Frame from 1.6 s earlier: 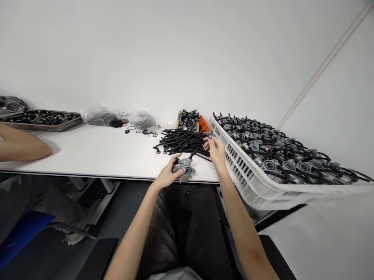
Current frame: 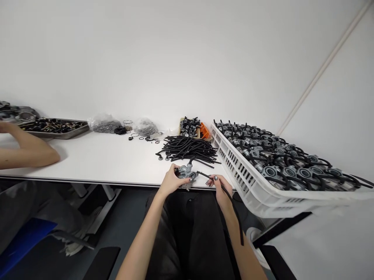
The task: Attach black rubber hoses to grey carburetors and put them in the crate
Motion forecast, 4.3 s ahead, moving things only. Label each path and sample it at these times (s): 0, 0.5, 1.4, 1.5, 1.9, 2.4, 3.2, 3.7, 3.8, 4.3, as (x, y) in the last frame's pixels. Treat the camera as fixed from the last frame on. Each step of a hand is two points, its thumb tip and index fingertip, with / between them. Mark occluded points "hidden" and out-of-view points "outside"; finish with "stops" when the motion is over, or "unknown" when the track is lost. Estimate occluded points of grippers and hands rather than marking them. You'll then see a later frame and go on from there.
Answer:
black rubber hose: (228, 194) (220, 213) (217, 231) (217, 232) (203, 233) (205, 228) (208, 223) (204, 223) (203, 222) (198, 212)
right hand: (215, 175)/(210, 178) (204, 198)/(203, 197) (202, 202)/(201, 202) (202, 203)/(200, 203) (195, 208)/(194, 208) (197, 200)/(196, 200) (196, 197)/(195, 195) (193, 192)/(188, 195) (192, 192)/(186, 193) (192, 188)/(187, 181)

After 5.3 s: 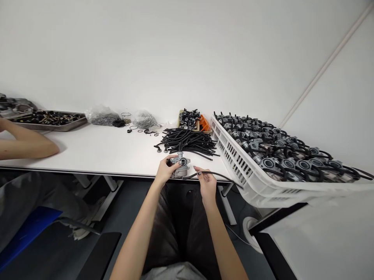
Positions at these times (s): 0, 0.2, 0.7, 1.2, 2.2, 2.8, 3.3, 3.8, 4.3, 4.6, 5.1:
grey metal carburetor: (181, 166) (181, 168) (179, 168) (181, 168) (179, 170) (179, 173) (184, 165) (181, 166) (177, 158) stops
black rubber hose: (213, 173) (208, 164) (191, 161) (189, 157) (183, 155) (171, 167) (177, 162) (174, 164) (183, 164) stops
left hand: (179, 159)/(178, 156) (179, 160)/(178, 157) (178, 160)/(179, 158) (179, 162)/(179, 158) (179, 163)/(181, 161) (179, 166)/(182, 164) (166, 154)/(184, 157) (177, 160)/(183, 154) (176, 154)/(177, 151) stops
right hand: (197, 170)/(194, 171) (191, 164)/(191, 163) (189, 161)/(189, 162) (189, 164)/(190, 163) (184, 171)/(184, 156) (185, 180)/(179, 153) (190, 170)/(188, 150) (187, 172)/(185, 150) (192, 162)/(188, 162) (187, 170)/(182, 166) (190, 167)/(183, 166)

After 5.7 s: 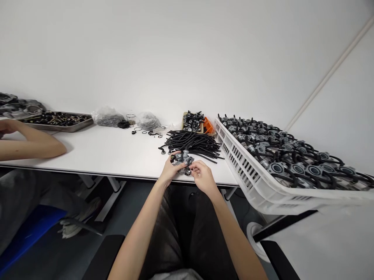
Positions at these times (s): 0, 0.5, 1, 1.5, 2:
grey metal carburetor: (183, 161) (183, 162) (178, 165) (176, 167) (177, 167)
black rubber hose: (188, 169) (187, 168) (181, 171) (179, 173) (179, 173)
left hand: (182, 157)/(181, 152) (181, 157)/(182, 152) (175, 152)/(180, 153) stops
right hand: (192, 171)/(189, 169) (185, 166)/(188, 154) (186, 164)/(188, 154) (178, 145)/(177, 146) (184, 148)/(181, 144)

